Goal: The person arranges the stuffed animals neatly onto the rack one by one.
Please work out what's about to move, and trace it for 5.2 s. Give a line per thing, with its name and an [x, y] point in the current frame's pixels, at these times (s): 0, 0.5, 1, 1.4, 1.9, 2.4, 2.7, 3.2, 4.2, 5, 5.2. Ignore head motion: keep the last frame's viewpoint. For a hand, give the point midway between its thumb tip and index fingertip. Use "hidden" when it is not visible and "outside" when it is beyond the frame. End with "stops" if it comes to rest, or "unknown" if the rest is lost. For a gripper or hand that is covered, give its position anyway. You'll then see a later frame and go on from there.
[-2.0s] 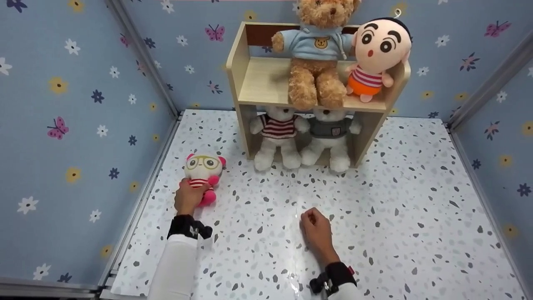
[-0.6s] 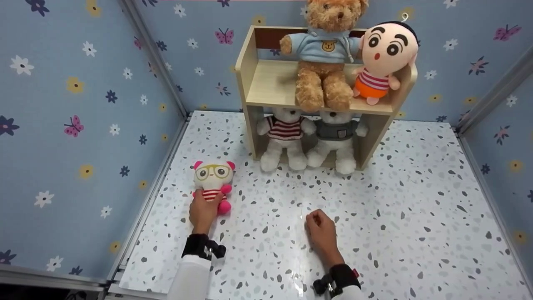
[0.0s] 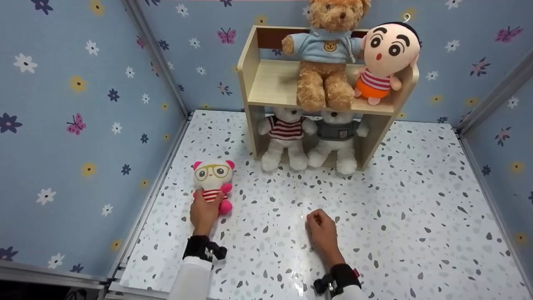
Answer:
white and pink plush panda with yellow glasses: [212, 185] [227, 187] [245, 189] [259, 195] [278, 203] [292, 208] [293, 210] [292, 210] [290, 214] stops
left hand: [209, 189] [224, 190] [242, 192] [255, 196] [273, 205] [286, 209] [286, 209] [283, 212] [278, 217] stops

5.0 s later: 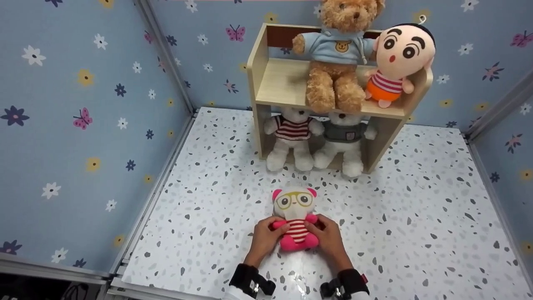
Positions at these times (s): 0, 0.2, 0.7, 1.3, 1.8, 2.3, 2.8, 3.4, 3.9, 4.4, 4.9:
white and pink plush panda with yellow glasses: [296, 217] [296, 216] [297, 216] [297, 213] [294, 197] [295, 172] [292, 136] [288, 88] [288, 69] [289, 61] [287, 57]
left hand: [283, 219] [282, 219] [282, 218] [281, 215] [277, 200] [274, 176] [269, 143] [265, 93] [269, 75] stops
right hand: [300, 218] [300, 218] [301, 219] [300, 216] [297, 201] [296, 178] [294, 146] [290, 97] [287, 76] stops

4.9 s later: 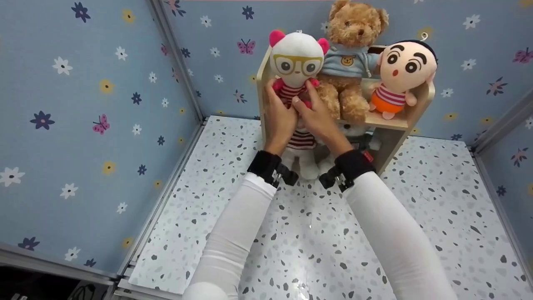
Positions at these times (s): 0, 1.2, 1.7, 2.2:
left hand: [280, 86] [285, 215] [288, 224] [285, 225]
right hand: [295, 84] [301, 216] [326, 231] [326, 231]

